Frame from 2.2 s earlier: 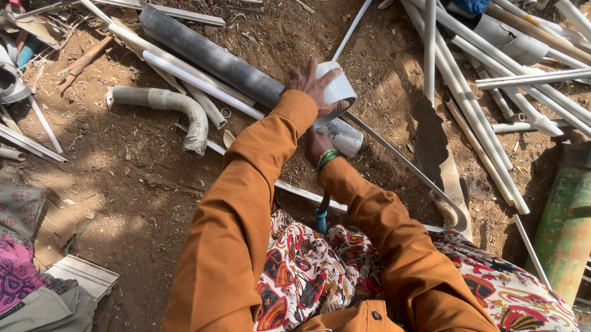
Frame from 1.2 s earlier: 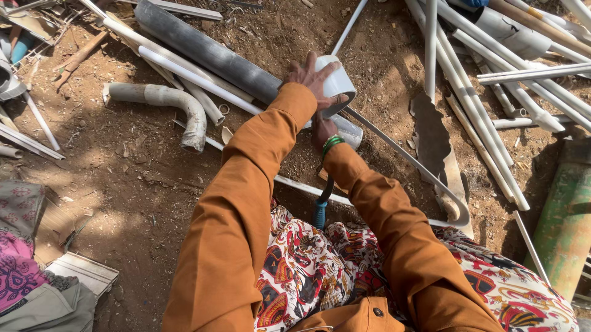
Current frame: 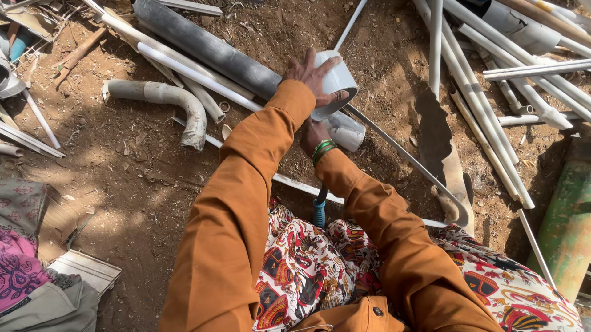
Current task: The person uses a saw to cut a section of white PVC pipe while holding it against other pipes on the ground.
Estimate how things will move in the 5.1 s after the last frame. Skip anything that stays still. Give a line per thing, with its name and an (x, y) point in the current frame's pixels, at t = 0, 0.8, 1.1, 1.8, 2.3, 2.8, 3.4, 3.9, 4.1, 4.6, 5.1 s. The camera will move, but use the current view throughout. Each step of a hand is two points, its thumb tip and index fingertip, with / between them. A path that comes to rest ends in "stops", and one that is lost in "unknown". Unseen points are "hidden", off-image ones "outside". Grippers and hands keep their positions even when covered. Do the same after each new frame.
short wide white PVC pipe section: (334, 82) (333, 78) (332, 78) (331, 79) (331, 81) (330, 81) (323, 85) stops
curved saw with blue handle: (324, 188) (328, 173) (323, 187) (316, 192) (321, 192) (321, 190) (318, 183) (308, 194) (312, 188) (312, 186) (308, 188)
left hand: (343, 99)/(336, 59) (342, 99)/(336, 59) (344, 96)/(335, 57) (343, 96)/(334, 57) (340, 97)/(333, 58) (343, 99)/(333, 59) (316, 110)/(329, 64) (306, 103)/(325, 57) (304, 103)/(325, 59) (305, 102)/(323, 56) (307, 101)/(320, 52)
right hand: (305, 133)/(308, 108) (307, 119)/(307, 107) (303, 133)/(306, 115) (306, 141)/(306, 121) (318, 137)/(313, 120) (315, 132)/(313, 124) (307, 123)/(306, 111) (296, 139)/(294, 122) (298, 124)/(294, 111) (295, 124)/(288, 105) (290, 128)/(288, 115)

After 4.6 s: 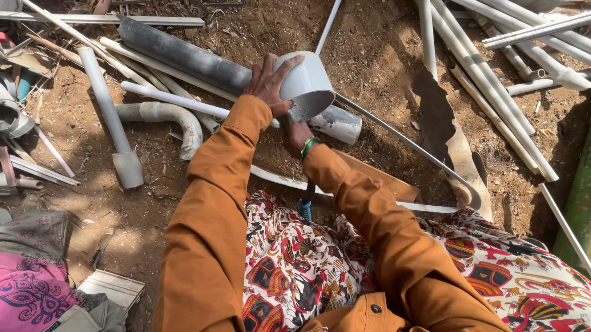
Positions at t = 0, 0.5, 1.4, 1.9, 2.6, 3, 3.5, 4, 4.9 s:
short wide white PVC pipe section: (305, 85) (303, 82) (306, 80) (308, 79) (311, 76) stops
curved saw with blue handle: (310, 187) (307, 190) (316, 185) (308, 201) (313, 192) (319, 186) (325, 176) (315, 188) (328, 173)
left hand: (290, 105)/(301, 57) (291, 104)/(297, 54) (294, 105)/(297, 52) (298, 100)/(303, 48) (298, 93)/(307, 44) stops
right hand: (286, 127)/(276, 109) (282, 132)/(278, 118) (294, 119)/(291, 112) (292, 144)/(290, 120) (299, 134)/(291, 111) (309, 129)/(300, 110) (315, 121)/(311, 101) (304, 132)/(295, 114) (312, 127)/(312, 100)

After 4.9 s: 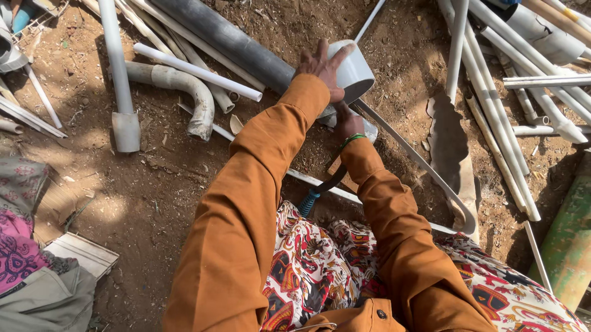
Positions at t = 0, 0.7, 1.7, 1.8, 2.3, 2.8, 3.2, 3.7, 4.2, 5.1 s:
curved saw with blue handle: (338, 175) (335, 173) (343, 173) (331, 180) (343, 172) (333, 179) (334, 181) (354, 184) (345, 182) (352, 177)
right hand: (331, 127)/(336, 101) (330, 114)/(331, 102) (343, 110)/(340, 97) (324, 120)/(322, 108) (344, 109)/(342, 102) (326, 121)/(325, 107) (323, 122)/(324, 118) (349, 125)/(349, 109) (330, 126)/(335, 114) (336, 125)/(347, 105)

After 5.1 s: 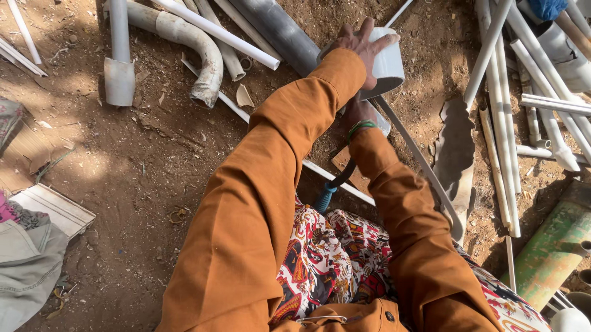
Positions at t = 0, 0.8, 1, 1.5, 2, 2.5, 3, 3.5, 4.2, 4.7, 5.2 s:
curved saw with blue handle: (348, 171) (350, 165) (336, 184) (342, 169) (341, 172) (332, 187) (340, 175) (344, 167) (343, 169) (337, 176) (343, 168)
right hand: (342, 115)/(356, 96) (347, 103)/(353, 84) (329, 122)/(334, 103) (338, 107)/(344, 92) (332, 105)/(341, 93) (327, 125)/(333, 110) (337, 108)/(345, 96) (341, 101)/(347, 90) (341, 100)/(349, 85) (324, 108)/(336, 90) (332, 101)/(338, 94)

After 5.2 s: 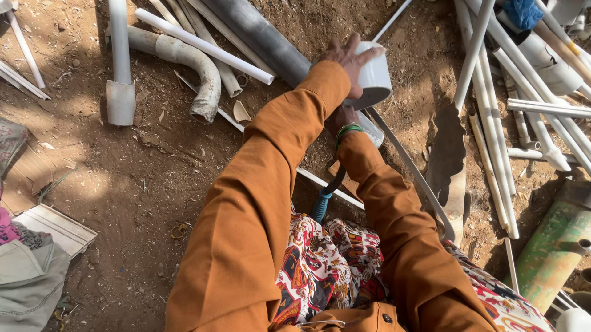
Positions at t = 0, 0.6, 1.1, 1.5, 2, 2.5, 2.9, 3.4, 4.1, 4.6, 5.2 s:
curved saw with blue handle: (339, 176) (336, 177) (344, 169) (340, 171) (324, 183) (329, 179) (337, 176) (335, 183) (328, 186) (341, 187) (335, 183)
left hand: (349, 92)/(377, 51) (355, 91)/(379, 50) (354, 92)/(379, 49) (356, 93)/(378, 51) (359, 92)/(378, 50) (354, 89)/(378, 49) (358, 93)/(380, 53) (362, 95)/(382, 52) (359, 96)/(379, 53) (353, 94)/(378, 52) (354, 94)/(378, 54)
right hand: (325, 112)/(331, 105) (323, 117)/(327, 110) (336, 111)/(341, 100) (333, 117)/(340, 103) (317, 122)/(325, 108) (327, 117)/(336, 109) (328, 125)/(343, 104) (342, 120)/(343, 109) (324, 128)/(326, 112) (343, 124)/(345, 114) (341, 123)/(338, 111)

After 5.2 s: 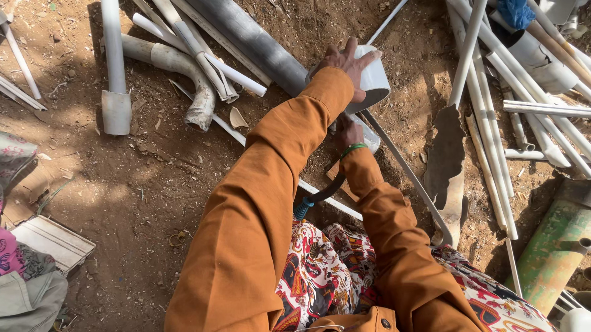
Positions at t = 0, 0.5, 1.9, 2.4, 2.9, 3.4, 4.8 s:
short wide white PVC pipe section: (367, 77) (367, 76) (365, 77) (364, 76) (363, 77) (362, 80) (356, 84)
curved saw with blue handle: (335, 184) (334, 184) (333, 180) (335, 182) (323, 188) (329, 182) (319, 190)
left hand: (352, 95)/(375, 53) (352, 94)/(376, 52) (352, 92)/(372, 53) (349, 92)/(372, 50) (348, 90)/(371, 50) (343, 97)/(374, 54) (350, 98)/(362, 49)
right hand: (340, 123)/(338, 111) (340, 120)/(338, 110) (334, 114)/(333, 106) (339, 120)/(337, 108) (319, 125)/(324, 113) (333, 118)/(330, 107) (315, 121)/(315, 110)

